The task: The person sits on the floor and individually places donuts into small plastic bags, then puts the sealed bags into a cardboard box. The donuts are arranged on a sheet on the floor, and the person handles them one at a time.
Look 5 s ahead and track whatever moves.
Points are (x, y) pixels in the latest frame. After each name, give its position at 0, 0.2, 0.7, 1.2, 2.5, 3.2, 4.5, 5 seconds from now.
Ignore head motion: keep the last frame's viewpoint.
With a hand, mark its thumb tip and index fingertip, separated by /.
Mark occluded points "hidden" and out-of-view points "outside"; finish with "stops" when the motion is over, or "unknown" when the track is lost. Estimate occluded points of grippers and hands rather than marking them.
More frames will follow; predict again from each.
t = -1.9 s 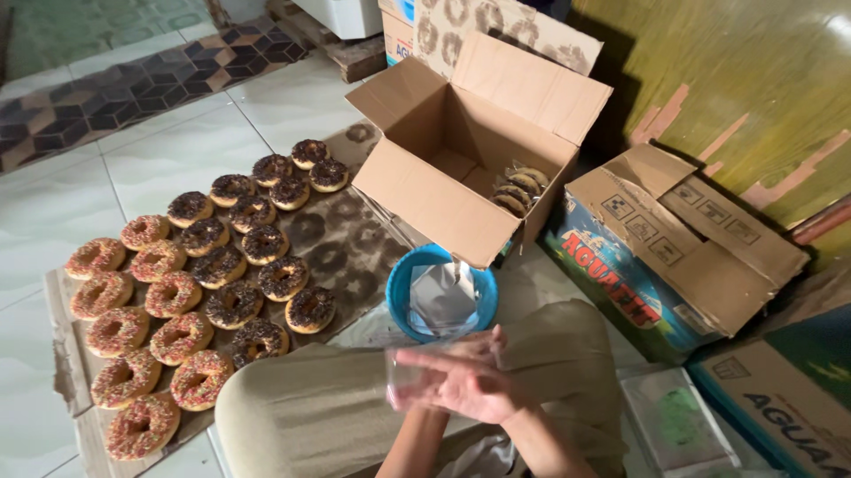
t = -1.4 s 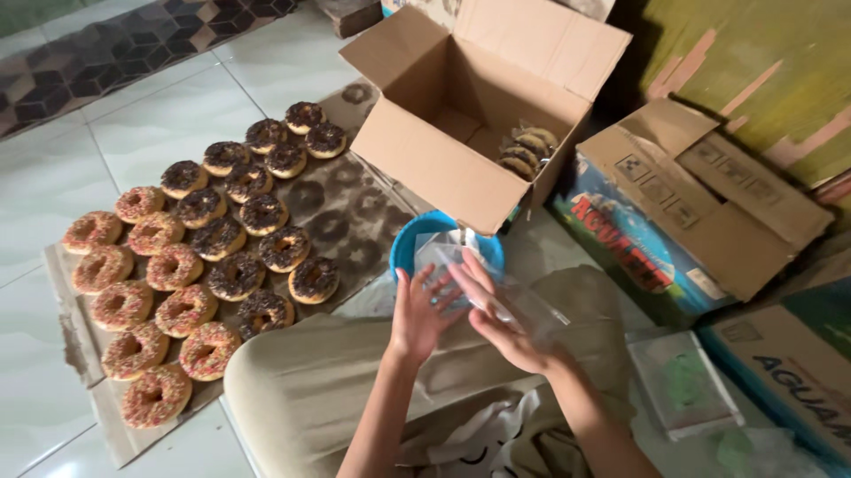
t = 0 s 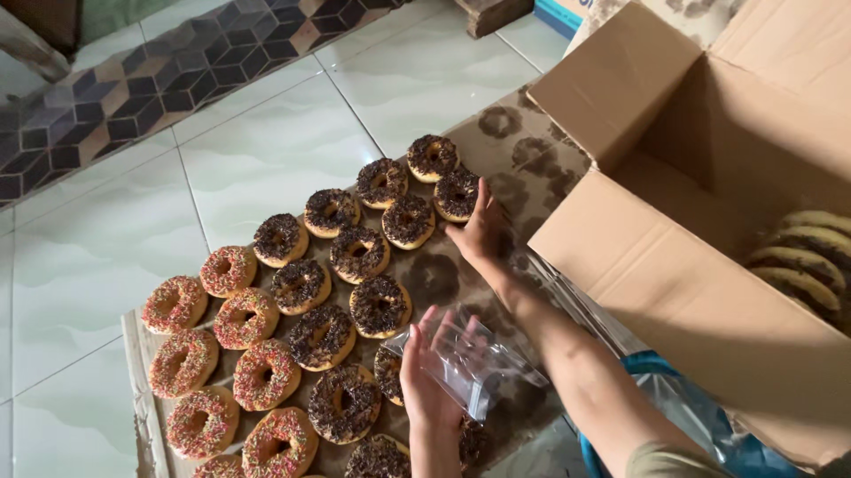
chocolate sprinkle donut: (457, 195) (458, 197) (582, 422) outside outside outside outside outside
small clear plastic bag: (468, 358) (461, 355) (451, 358) outside outside outside outside outside
left hand: (409, 328)/(435, 307) (405, 326)/(430, 307) (366, 384)/(396, 349) outside outside outside outside outside
right hand: (443, 226)/(483, 180) (447, 220)/(489, 182) (586, 471)/(628, 392) outside outside outside outside outside

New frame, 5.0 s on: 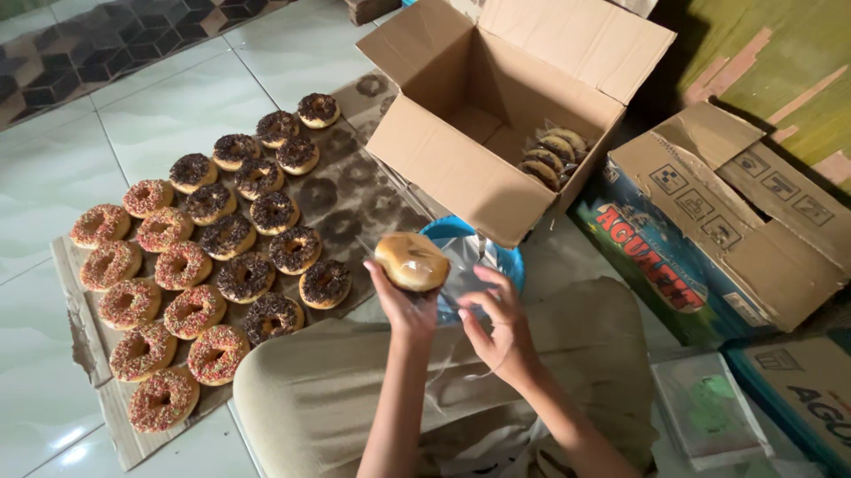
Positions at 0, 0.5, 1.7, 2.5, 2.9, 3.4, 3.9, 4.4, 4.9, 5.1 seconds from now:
chocolate sprinkle donut: (412, 262) (421, 262) (490, 312) (481, 294) (500, 300) (454, 265) (581, 86) (520, 126) stops
small clear plastic bag: (412, 264) (421, 266) (487, 307) (480, 290) (500, 296) (456, 262) (578, 89) (520, 126) stops
left hand: (365, 268)/(396, 245) (373, 266)/(412, 244) (452, 272)/(459, 272) (432, 280)/(430, 267) (446, 270)/(471, 257) (395, 245)/(417, 231) (459, 252)/(455, 251) (486, 288)/(466, 254) (473, 280)/(465, 256) (476, 275)/(468, 256)
right hand: (468, 314)/(469, 302) (489, 291)/(492, 284) (532, 284)/(522, 276) (527, 274)/(522, 268) (527, 257)/(517, 253) (556, 264)/(508, 248) (573, 83)/(582, 74) (518, 111)/(516, 97) (502, 88)/(514, 64) (488, 169)/(485, 164)

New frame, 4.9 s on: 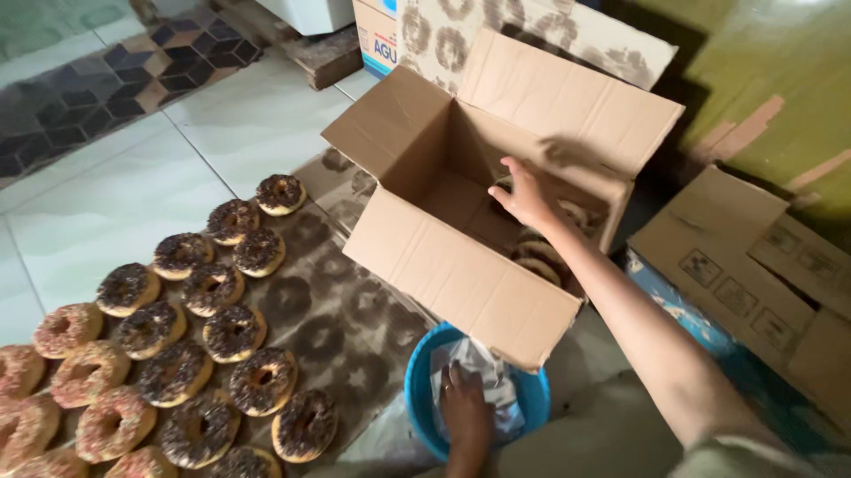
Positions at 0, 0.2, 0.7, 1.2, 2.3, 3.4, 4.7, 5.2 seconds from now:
chocolate sprinkle donut: (279, 194) (279, 194) (279, 194) (279, 194) (279, 194) (279, 194) (280, 198) (307, 231)
small clear plastic bag: (476, 378) (482, 376) (494, 439) outside outside outside (288, 345) (286, 358)
left hand: (491, 407)/(478, 378) (495, 402)/(482, 379) (473, 435)/(463, 445) outside outside (475, 476)/(484, 430) (241, 338)/(260, 319) (241, 347)/(255, 330)
right hand: (499, 188)/(510, 162) (508, 310)/(503, 301) (523, 455)/(536, 424) outside outside outside (278, 225)/(297, 175) (332, 248)/(352, 217)

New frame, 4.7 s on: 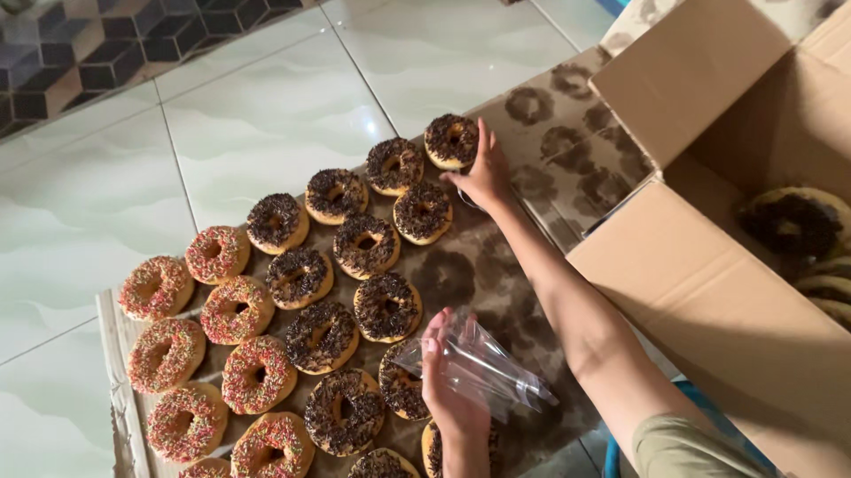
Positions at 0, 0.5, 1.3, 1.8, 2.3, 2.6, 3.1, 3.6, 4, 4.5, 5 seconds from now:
chocolate sprinkle donut: (452, 141) (477, 190) (495, 219) (495, 293) (532, 351) outside outside outside outside outside outside
small clear plastic bag: (481, 365) (471, 376) (477, 381) (461, 388) (463, 364) (527, 405) outside outside outside outside outside
left hand: (429, 343)/(442, 314) (424, 350)/(433, 324) (428, 356)/(438, 331) (401, 371)/(416, 335) (401, 365)/(427, 339) (445, 416)/(467, 379) outside outside outside outside outside
right hand: (445, 176)/(487, 118) (501, 219)/(538, 187) (469, 242)/(534, 204) (481, 331)/(547, 277) (522, 377)/(581, 321) outside outside outside outside outside outside

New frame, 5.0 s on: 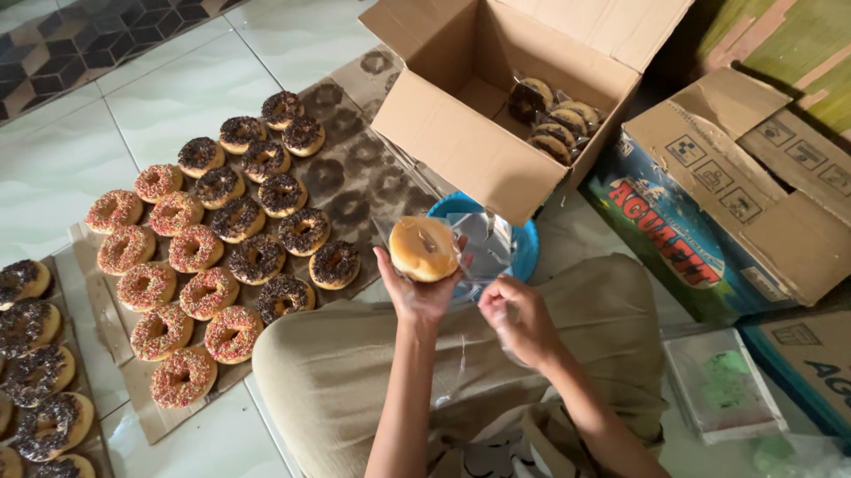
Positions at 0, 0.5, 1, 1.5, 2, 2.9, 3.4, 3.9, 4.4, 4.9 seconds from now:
chocolate sprinkle donut: (423, 248) (423, 245) (409, 251) (480, 288) (478, 280) (493, 268) (488, 278) (497, 178) (502, 86) (505, 83)
small clear plastic bag: (427, 254) (424, 253) (409, 254) (476, 273) (477, 269) (492, 264) (487, 272) (499, 184) (503, 85) (505, 83)
left hand: (375, 250)/(424, 224) (379, 238)/(418, 219) (364, 250)/(406, 230) (438, 262)/(449, 257) (438, 249)/(441, 249) (444, 250)/(441, 254) (434, 249)/(461, 242) (429, 194)/(437, 183) (456, 223)/(463, 216) (468, 255)/(466, 228)
right hand: (492, 301)/(490, 310) (458, 344)/(459, 350) (473, 274)/(471, 258) (500, 247)/(506, 240) (516, 260)/(513, 252) (532, 238)/(533, 238) (522, 225)/(528, 219) (496, 195)/(493, 183) (507, 83)/(511, 65) (499, 85)/(486, 64)

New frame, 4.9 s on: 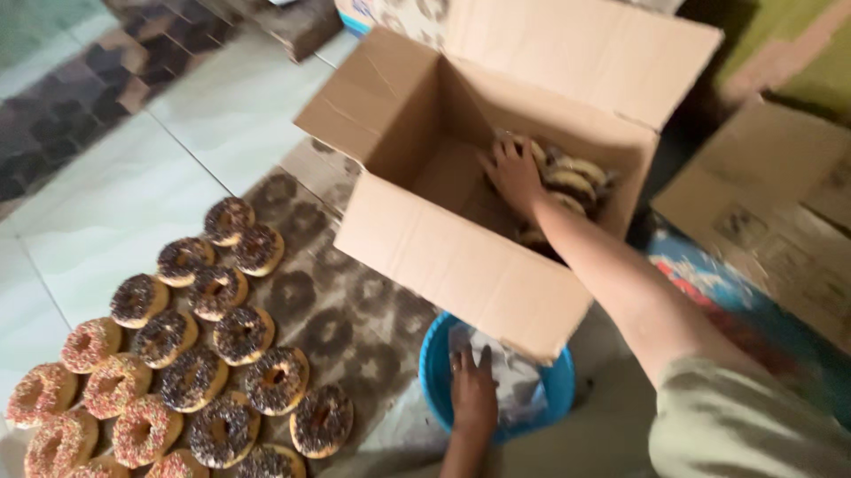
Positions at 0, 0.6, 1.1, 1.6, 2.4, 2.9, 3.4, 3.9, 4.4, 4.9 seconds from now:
chocolate sprinkle donut: (503, 167) (520, 198) stops
small clear plastic bag: (503, 167) (520, 198) stops
small clear plastic bag: (499, 372) (503, 383) outside outside outside outside outside outside outside outside
left hand: (492, 385)/(484, 349) (480, 387)/(484, 385) outside outside outside outside outside outside outside outside/(480, 427)
right hand: (496, 172)/(477, 149) (525, 446)/(526, 426) (547, 474)/(536, 456) outside outside (675, 367)/(683, 360) outside outside outside outside

